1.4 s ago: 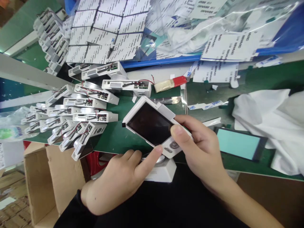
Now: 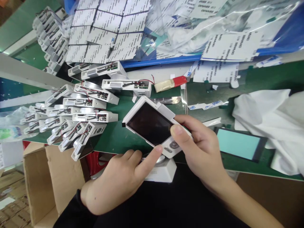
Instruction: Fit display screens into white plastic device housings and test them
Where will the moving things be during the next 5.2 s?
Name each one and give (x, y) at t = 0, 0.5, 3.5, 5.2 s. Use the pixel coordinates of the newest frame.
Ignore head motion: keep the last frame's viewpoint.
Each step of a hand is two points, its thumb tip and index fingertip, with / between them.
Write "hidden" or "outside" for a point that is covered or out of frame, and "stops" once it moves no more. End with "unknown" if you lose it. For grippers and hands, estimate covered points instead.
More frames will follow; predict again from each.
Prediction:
white camera-style device with black screen: (152, 126) (152, 126) (138, 143) (140, 145)
white camera-style device with black screen: (161, 170) (160, 170) (108, 167) (107, 200)
left hand: (136, 161)/(155, 147) (136, 161)/(155, 147) (113, 184)/(110, 146) unknown
right hand: (170, 123)/(163, 127) (169, 123)/(163, 125) (144, 153)/(145, 138) (124, 217)/(107, 172)

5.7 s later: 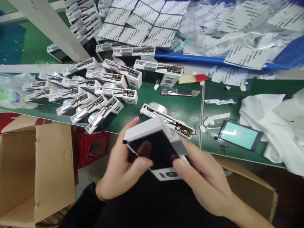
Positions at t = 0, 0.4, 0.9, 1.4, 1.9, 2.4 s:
white camera-style device with black screen: (156, 149) (156, 157) (163, 153) (161, 156) (161, 155) (160, 152)
right hand: (171, 159)/(161, 123) (165, 165)/(154, 133) (168, 156)/(152, 135) (169, 161)/(152, 130) (165, 166)/(151, 128) (169, 154)/(152, 126)

